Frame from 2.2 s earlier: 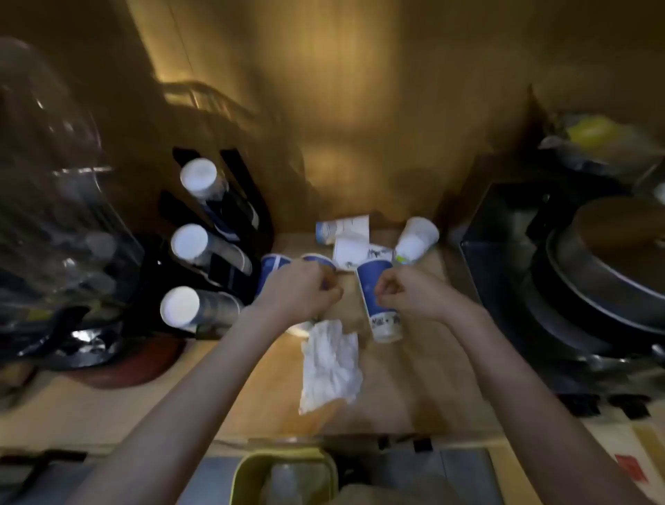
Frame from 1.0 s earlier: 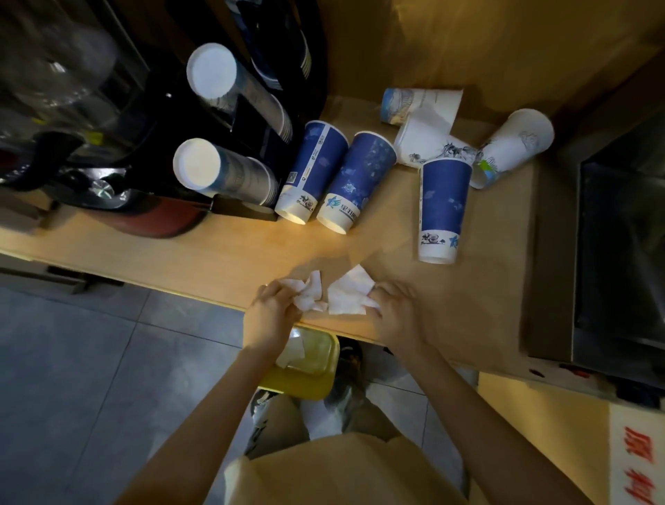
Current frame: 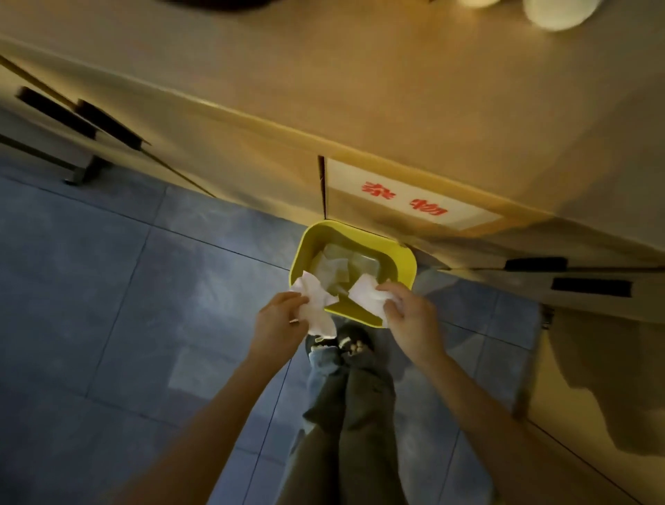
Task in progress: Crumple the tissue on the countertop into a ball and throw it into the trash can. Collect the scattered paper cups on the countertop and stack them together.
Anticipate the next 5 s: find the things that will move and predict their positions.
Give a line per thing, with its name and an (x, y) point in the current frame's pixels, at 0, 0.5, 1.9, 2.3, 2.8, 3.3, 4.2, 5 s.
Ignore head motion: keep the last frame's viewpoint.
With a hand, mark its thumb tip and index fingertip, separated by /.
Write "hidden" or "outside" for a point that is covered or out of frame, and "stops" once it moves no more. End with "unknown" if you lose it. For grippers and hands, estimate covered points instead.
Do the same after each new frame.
white tissue: (316, 302) (339, 281) (352, 264) (352, 264) hidden hidden hidden hidden
white tissue: (370, 297) (362, 279) (377, 266) (377, 266) hidden hidden hidden hidden
tall blue paper cup: (561, 10) (561, 10) (561, 10) (561, 10) outside outside outside outside
left hand: (304, 321)/(303, 298) (332, 288)/(336, 280) (502, 123)/(492, 138) outside outside outside outside unknown
right hand: (390, 303)/(378, 289) (364, 289)/(360, 279) (536, 112)/(526, 141) outside outside outside outside outside

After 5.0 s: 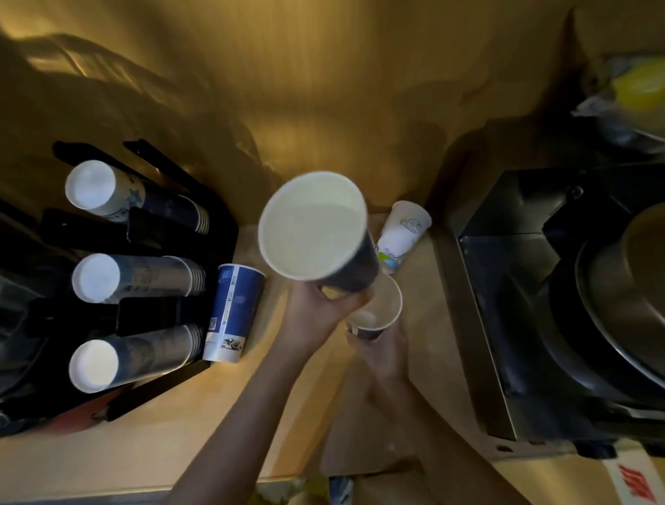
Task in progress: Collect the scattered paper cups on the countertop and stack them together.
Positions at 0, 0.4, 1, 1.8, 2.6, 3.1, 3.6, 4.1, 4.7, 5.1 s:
tall blue paper cup: (374, 310) (384, 317) (371, 314) (348, 305) (345, 309) (381, 309) (421, 310) (410, 301) stops
tall blue paper cup: (322, 237) (358, 282) (370, 300) (347, 291) (343, 300) (380, 301) (425, 303) (412, 295) stops
tall blue paper cup: (233, 311) (233, 311) (233, 311) (242, 294) (331, 255) (384, 278) (427, 296) (415, 289) stops
white printed paper cup: (321, 270) (321, 270) (321, 270) (321, 270) (321, 270) (321, 270) (321, 270) (321, 270) (348, 295) (345, 298)
left hand: (370, 297)/(351, 258) (382, 334)/(361, 281) (376, 338)/(343, 272) (257, 311)/(215, 280) (351, 305)/(301, 240) unknown
right hand: (343, 335)/(376, 307) (356, 333)/(375, 304) (351, 332)/(372, 304) (325, 328)/(351, 296) (329, 317)/(340, 293) unknown

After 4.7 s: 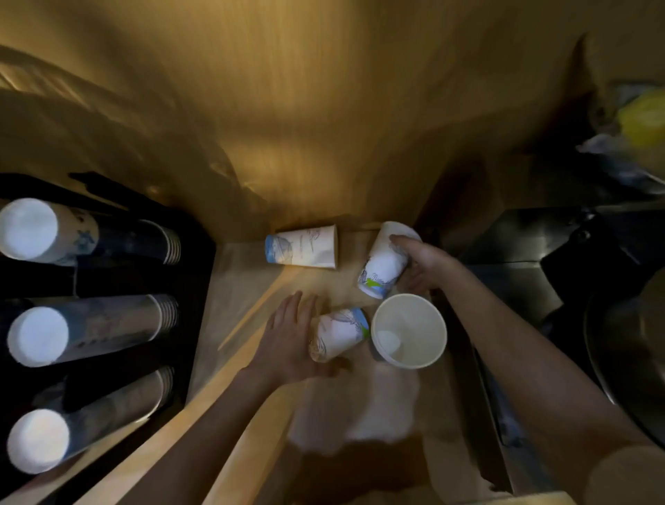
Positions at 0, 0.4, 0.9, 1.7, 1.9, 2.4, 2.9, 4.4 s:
white printed paper cup: (388, 259) (389, 259) (388, 242) (284, 367) (286, 372) (294, 369) (286, 369) (287, 358)
white printed paper cup: (337, 333) (332, 330) (296, 336) outside outside (267, 400) (266, 398) (267, 377)
white paper cup with blue base: (302, 247) (302, 247) (302, 247) (302, 247) (302, 247) (302, 247) (302, 247) (275, 256)
left hand: (339, 371)/(314, 291) (321, 375)/(309, 310) (308, 346)/(277, 272) (212, 402)/(167, 298) (258, 413)/(230, 314) (303, 392)/(289, 320) (300, 393)/(281, 325) (304, 392)/(277, 310)
right hand: (386, 237)/(402, 262) (377, 242)/(392, 255) (380, 224)/(388, 237) (268, 403)/(296, 339) (266, 408)/(289, 342) (272, 400)/(293, 338) (306, 382)/(295, 350) (280, 253)/(295, 187)

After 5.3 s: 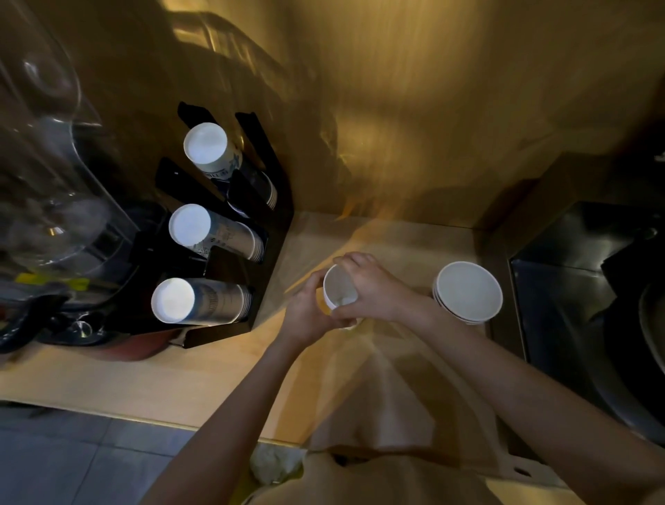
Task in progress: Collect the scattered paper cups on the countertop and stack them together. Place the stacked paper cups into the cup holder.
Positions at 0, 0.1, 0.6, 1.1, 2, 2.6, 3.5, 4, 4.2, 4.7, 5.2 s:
tall blue paper cup: (463, 298) (463, 298) (463, 298) (463, 298) (463, 298) (463, 298) (463, 298) (463, 298) (463, 298) (456, 304) (406, 254)
tall blue paper cup: (467, 295) (467, 295) (467, 295) (467, 295) (467, 295) (467, 295) (467, 295) (467, 295) (467, 295) (462, 296) (410, 250)
tall blue paper cup: (469, 291) (469, 291) (469, 291) (469, 291) (469, 291) (469, 291) (469, 291) (469, 291) (469, 291) (466, 290) (412, 246)
white printed paper cup: (341, 302) (342, 303) (337, 289) (292, 255) (137, 294) (176, 294) (184, 298) stops
white printed paper cup: (341, 295) (342, 295) (339, 280) (287, 270) (107, 311) (157, 306) hidden hidden hidden hidden hidden
white paper cup with blue base: (342, 285) (343, 286) (340, 271) (294, 283) (113, 316) (161, 312) hidden hidden hidden hidden hidden
left hand: (358, 321)/(335, 269) (358, 322)/(335, 270) (345, 308)/(320, 254) (280, 314)/(294, 268) (91, 337)/(56, 253) (161, 321)/(137, 264) (181, 313)/(165, 264) (351, 287)/(354, 235) (410, 300)/(417, 244) (441, 307)/(436, 272) (385, 229)/(400, 269)
right hand: (330, 317)/(333, 259) (329, 316)/(333, 259) (368, 247)/(363, 264) (296, 235)/(267, 275) (111, 341)/(152, 262) (165, 322)/(176, 272) (176, 309)/(189, 289) (374, 293)/(375, 252) (437, 309)/(449, 264) (486, 298)/(482, 294) (437, 248)/(439, 227)

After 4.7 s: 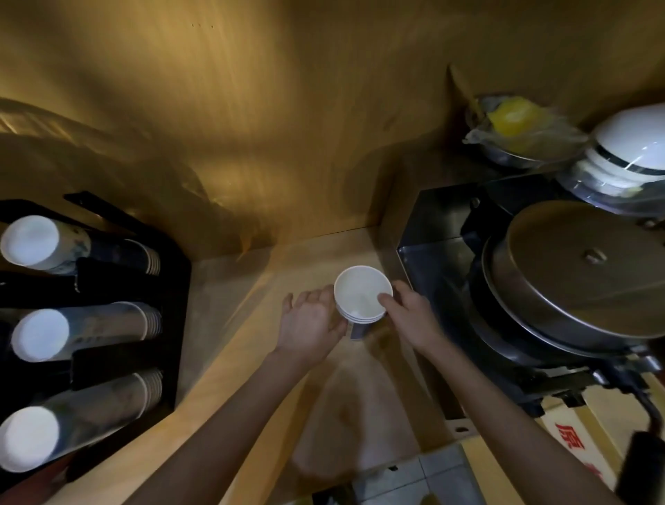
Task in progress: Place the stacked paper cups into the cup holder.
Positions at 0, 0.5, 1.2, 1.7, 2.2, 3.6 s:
tall blue paper cup: (362, 306) (296, 281) (40, 184) outside outside (49, 241)
tall blue paper cup: (363, 299) (296, 278) (51, 203) outside outside hidden
tall blue paper cup: (363, 293) (293, 275) (40, 221) outside outside hidden
left hand: (345, 317)/(333, 285) (263, 268)/(294, 298) (90, 291)/(47, 224) outside outside (58, 251)/(0, 215)
right hand: (380, 295)/(378, 290) (317, 270)/(315, 248) (108, 241)/(113, 228) outside outside/(13, 198) (63, 252)/(61, 217)

